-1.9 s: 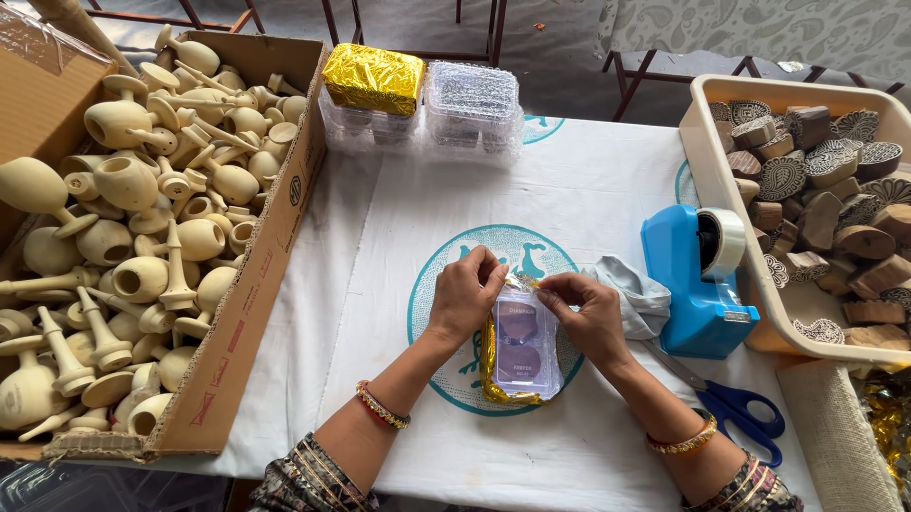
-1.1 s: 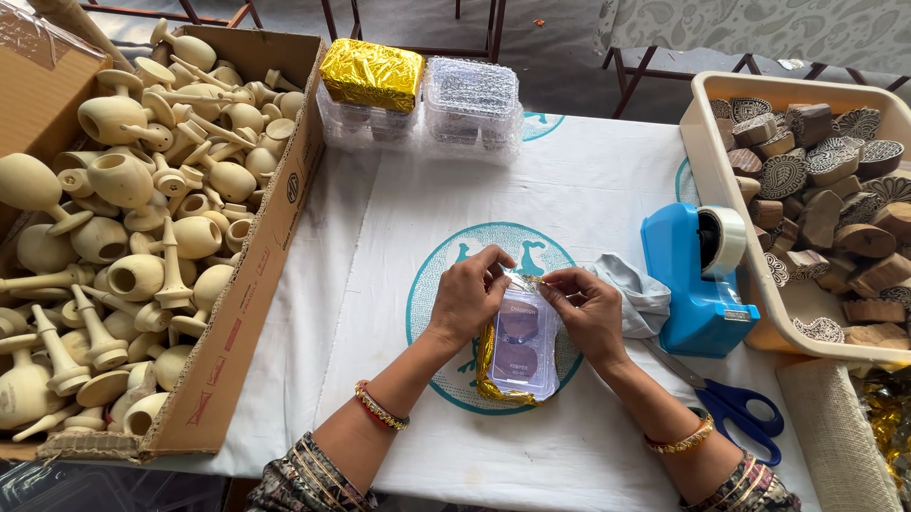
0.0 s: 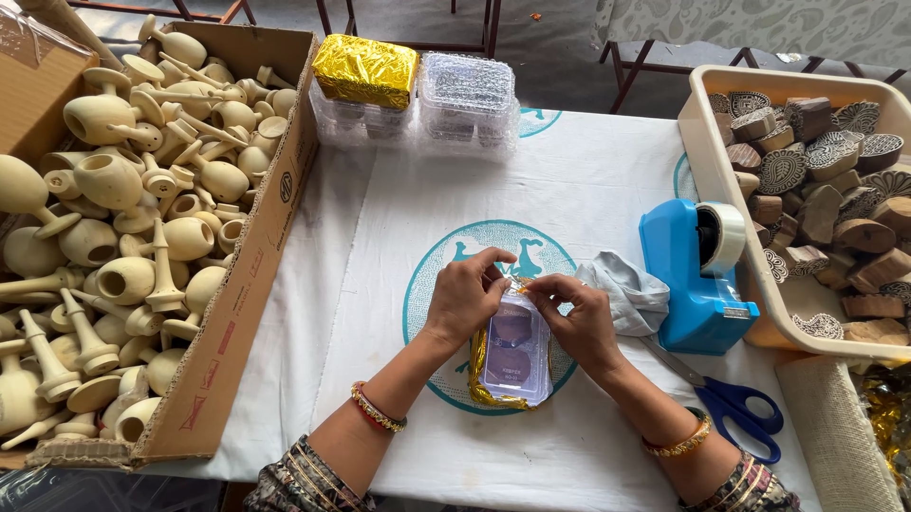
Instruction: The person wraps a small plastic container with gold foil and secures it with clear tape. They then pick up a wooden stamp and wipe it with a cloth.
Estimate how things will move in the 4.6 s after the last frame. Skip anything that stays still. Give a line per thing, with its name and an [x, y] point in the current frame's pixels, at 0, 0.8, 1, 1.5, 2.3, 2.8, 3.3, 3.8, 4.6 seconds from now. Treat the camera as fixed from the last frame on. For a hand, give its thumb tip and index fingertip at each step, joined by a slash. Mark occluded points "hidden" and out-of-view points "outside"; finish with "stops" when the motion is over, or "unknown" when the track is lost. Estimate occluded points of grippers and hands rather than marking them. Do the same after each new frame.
small plastic container with gold foil wrap: [511, 350] [510, 352] [511, 354] [513, 355] [516, 361] stops
left hand: [506, 280]/[514, 263] [513, 307]/[530, 260] [514, 309]/[532, 256] [523, 312]/[529, 251] [492, 277]/[486, 269] [505, 304]/[499, 296] [500, 300]/[493, 301] [508, 324]/[501, 311] [504, 321]/[504, 307]
right hand: [531, 299]/[528, 288] [525, 286]/[525, 283] [527, 290]/[525, 284] [530, 311]/[509, 297] [527, 314]/[508, 306] [527, 318]/[508, 308] [527, 318]/[509, 309] [532, 318]/[512, 307] [523, 321]/[521, 292]

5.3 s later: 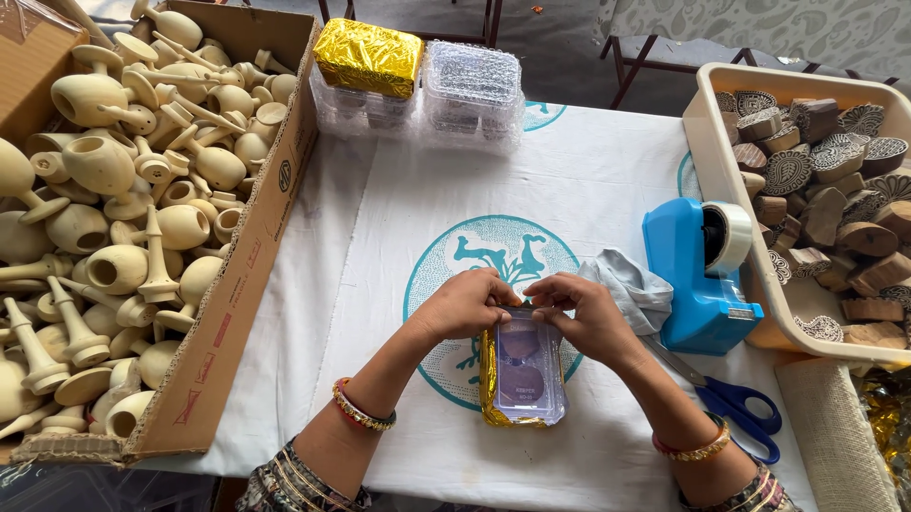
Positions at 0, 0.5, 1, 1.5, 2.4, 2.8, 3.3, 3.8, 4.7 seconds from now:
left hand: [511, 320]/[518, 308] [506, 312]/[498, 263] [484, 296]/[503, 268] [497, 290]/[514, 254] [522, 315]/[528, 310] [522, 314]/[550, 296] [520, 316]/[558, 304] [530, 329]/[572, 292] [529, 328]/[570, 279]
right hand: [534, 316]/[527, 297] [539, 313]/[547, 279] [563, 302]/[544, 280] [537, 292]/[536, 290] [595, 318]/[560, 287] [565, 311]/[562, 310] [556, 302]/[550, 301] [544, 309]/[549, 304] [562, 321]/[550, 314]

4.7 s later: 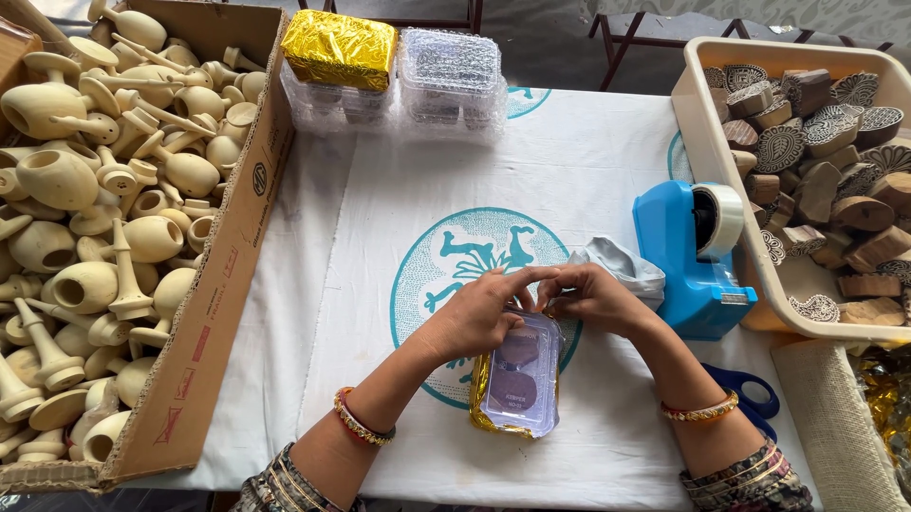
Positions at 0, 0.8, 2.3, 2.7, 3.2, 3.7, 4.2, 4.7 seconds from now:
left hand: [519, 324]/[557, 272] [521, 324]/[563, 274] [517, 328]/[560, 273] [513, 332]/[574, 293] [518, 332]/[574, 281] [521, 329]/[568, 273] [469, 337]/[501, 295] [486, 302]/[500, 304]
right hand: [554, 313]/[542, 306] [533, 307]/[537, 288] [524, 309]/[523, 288] [522, 302]/[521, 287] [514, 293]/[515, 283] [534, 333]/[539, 261] [532, 333]/[518, 306] [531, 335]/[519, 319]

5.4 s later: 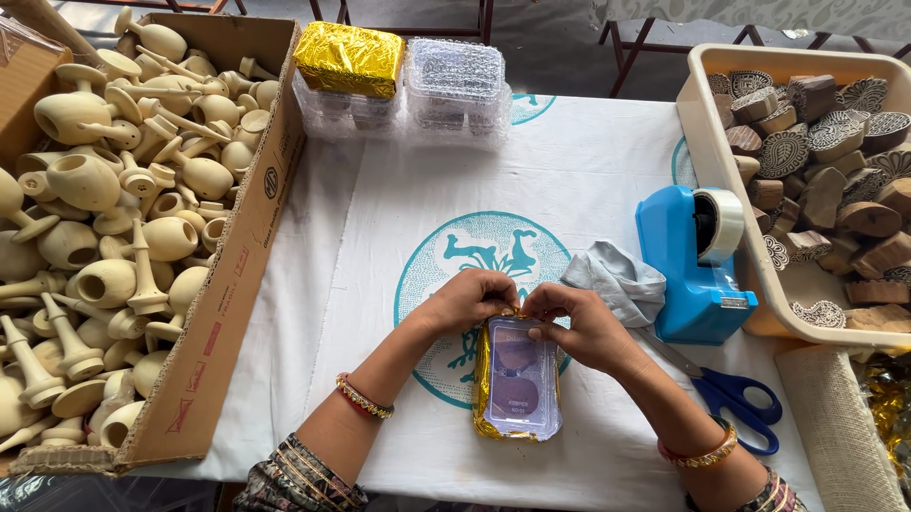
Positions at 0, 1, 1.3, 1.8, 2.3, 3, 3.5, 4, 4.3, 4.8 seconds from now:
left hand: [511, 312]/[514, 308] [515, 312]/[513, 296] [515, 335]/[503, 325] [511, 312]/[511, 308] [519, 321]/[509, 310] [522, 327]/[515, 309] [518, 324]/[515, 307] [519, 322]/[519, 305] [530, 320]/[525, 306] [512, 335]/[502, 319]

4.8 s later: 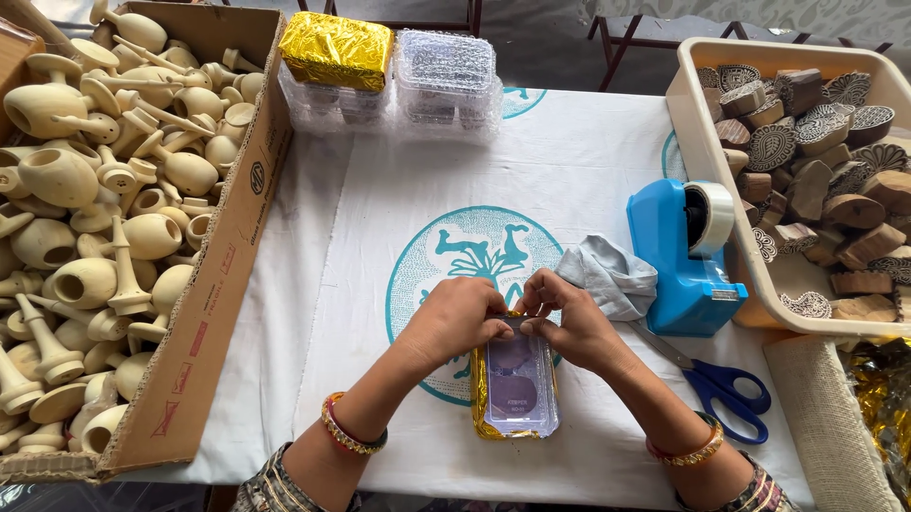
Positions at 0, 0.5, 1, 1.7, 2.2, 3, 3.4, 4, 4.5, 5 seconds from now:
strip of clear tape: hidden hidden hidden hidden [732, 273] [723, 280] [718, 318] [561, 301] [519, 299] [522, 310]
left hand: [511, 333]/[500, 316] [520, 349]/[508, 323] [526, 352]/[508, 324] stops
right hand: [524, 329]/[529, 305] [537, 329]/[535, 297] [734, 284]/[740, 250] [752, 299]/[737, 266] [719, 278]/[725, 263] [735, 303]/[729, 303] [715, 325]/[717, 321] [562, 300]/[565, 292] [520, 307]/[521, 300] [524, 309]/[530, 305]

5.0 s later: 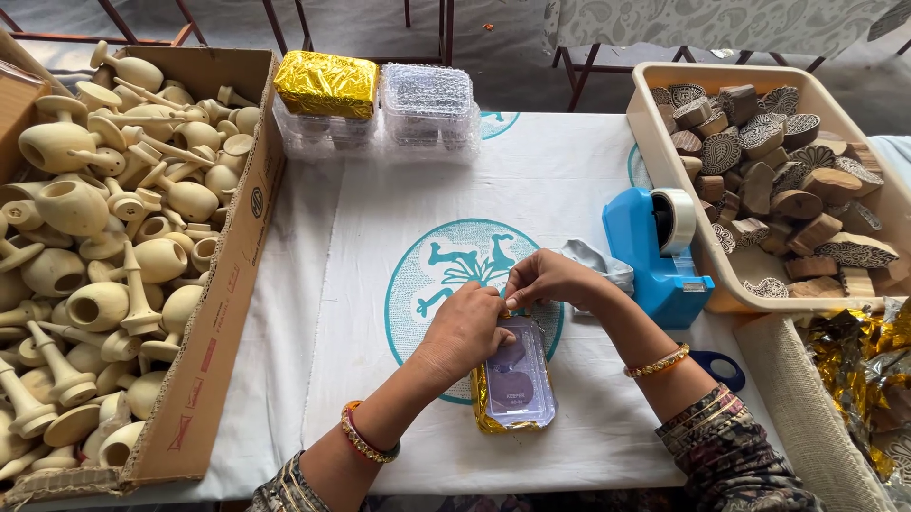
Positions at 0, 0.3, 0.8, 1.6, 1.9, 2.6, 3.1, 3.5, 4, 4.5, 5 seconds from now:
right hand: [510, 306]/[515, 302] [509, 296]/[512, 294] [508, 306]/[512, 297] [528, 332]/[503, 302] [521, 297]/[519, 295] [511, 306]/[507, 304] [512, 310]/[506, 311] [513, 312]/[506, 312] [509, 311]/[505, 310] [514, 317]/[512, 316] [521, 306]/[514, 305]

